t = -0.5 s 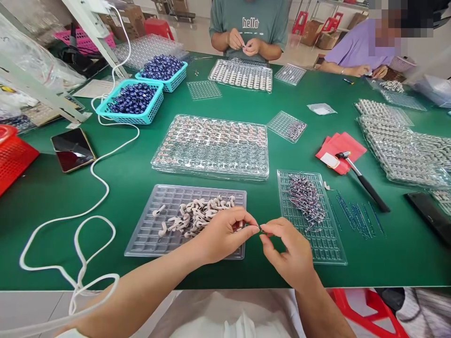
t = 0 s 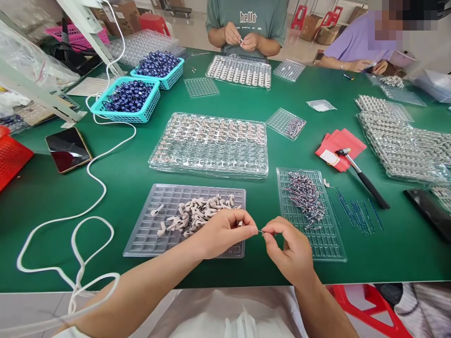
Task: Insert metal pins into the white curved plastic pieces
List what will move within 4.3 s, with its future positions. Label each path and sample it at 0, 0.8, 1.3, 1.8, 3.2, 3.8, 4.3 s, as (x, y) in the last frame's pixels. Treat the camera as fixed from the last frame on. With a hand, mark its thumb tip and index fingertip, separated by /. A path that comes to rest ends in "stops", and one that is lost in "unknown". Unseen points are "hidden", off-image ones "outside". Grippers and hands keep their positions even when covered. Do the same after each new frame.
thin metal pin with wire: (260, 231) (268, 229) (263, 234) (270, 224) (265, 222) stops
white curved plastic piece: hidden hidden hidden (246, 218) (252, 219) (253, 219) (256, 221)
left hand: (258, 230)/(252, 237) (253, 224)/(247, 232) (257, 234)/(255, 241) (250, 215)/(256, 215) (255, 223)/(260, 219) (255, 222)/(259, 218) (256, 225)/(263, 220)
right hand: (268, 234)/(265, 236) (278, 231)/(275, 236) (271, 233)/(268, 239) (279, 226)/(277, 228) (275, 228)/(273, 226) (275, 226)/(272, 225) (271, 226)/(266, 225)

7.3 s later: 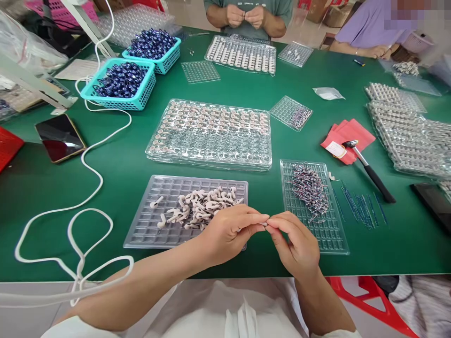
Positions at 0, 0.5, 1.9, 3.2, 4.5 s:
white curved plastic piece: (264, 223) (265, 225) (265, 218) (262, 214) (265, 229)
left hand: (260, 225)/(273, 221) (260, 227)/(272, 224) (255, 220)/(263, 220) (258, 217)/(258, 219) (266, 231)/(267, 232)
right hand: (272, 229)/(267, 225) (272, 230)/(266, 227) (275, 221)/(273, 225) (271, 219)/(270, 226) (268, 230)/(270, 235)

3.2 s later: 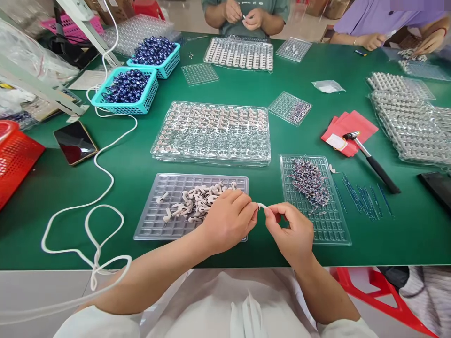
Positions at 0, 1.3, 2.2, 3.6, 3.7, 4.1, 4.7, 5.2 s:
white curved plastic piece: (261, 206) (263, 218) (259, 209) (259, 212) (259, 211) (257, 209) (262, 212) (264, 211)
left hand: (257, 208)/(257, 210) (263, 220)/(265, 222) (261, 207)/(260, 207) (261, 205)/(260, 210) (261, 204)/(260, 210) (260, 202)/(258, 206) (266, 218)/(263, 214) (252, 212)/(255, 215)
right hand: (269, 210)/(268, 216) (266, 220)/(268, 224) (265, 217)/(262, 217) (266, 220)/(262, 224) (265, 220)/(261, 223) (273, 220)/(268, 217) (272, 214)/(268, 213) (273, 214)/(271, 212)

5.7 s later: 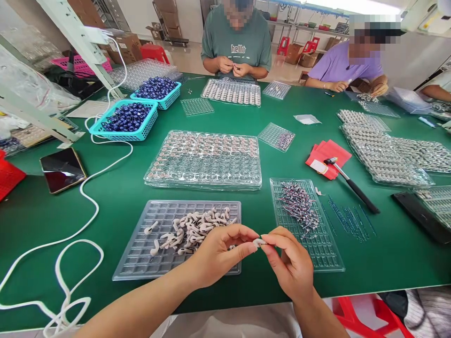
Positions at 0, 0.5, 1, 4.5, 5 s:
left hand: (256, 246)/(259, 241) (252, 243)/(254, 239) (251, 244)/(257, 241) (174, 119)/(176, 121) (199, 170)/(206, 160)

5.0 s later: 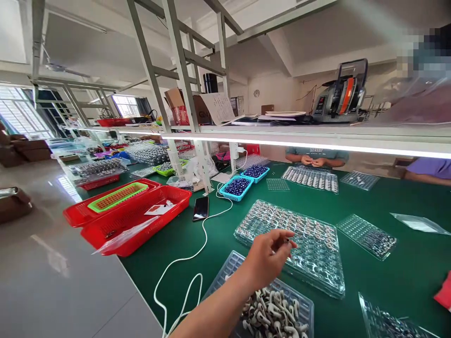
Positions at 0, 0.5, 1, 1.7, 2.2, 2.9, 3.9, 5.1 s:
left hand: (293, 246)/(295, 238) outside outside outside outside outside outside/(340, 337) outside

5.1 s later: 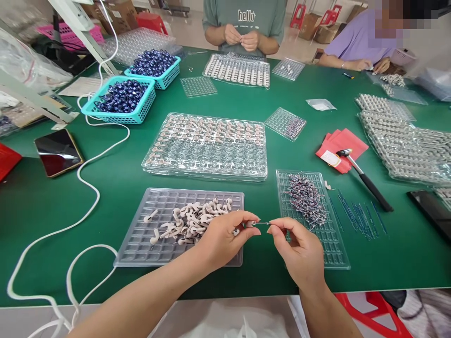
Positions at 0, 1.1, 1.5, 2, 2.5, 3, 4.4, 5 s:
white curved plastic piece: (250, 223) (250, 224) (255, 226) (257, 227) (259, 225) (260, 228) (261, 232) (260, 228)
left hand: (257, 228)/(258, 223) (255, 227)/(257, 221) (256, 228)/(262, 223) (255, 227)/(261, 223) (257, 232)/(261, 223) (255, 229)/(262, 229) (254, 234)/(265, 233) (253, 233)/(261, 230)
right hand: (275, 227)/(270, 228) (273, 229)/(268, 230) (269, 230)/(264, 232) (264, 232)/(259, 232) (270, 230)/(265, 231) (271, 235)/(266, 232) (270, 239)/(263, 235) (271, 237)/(267, 226)

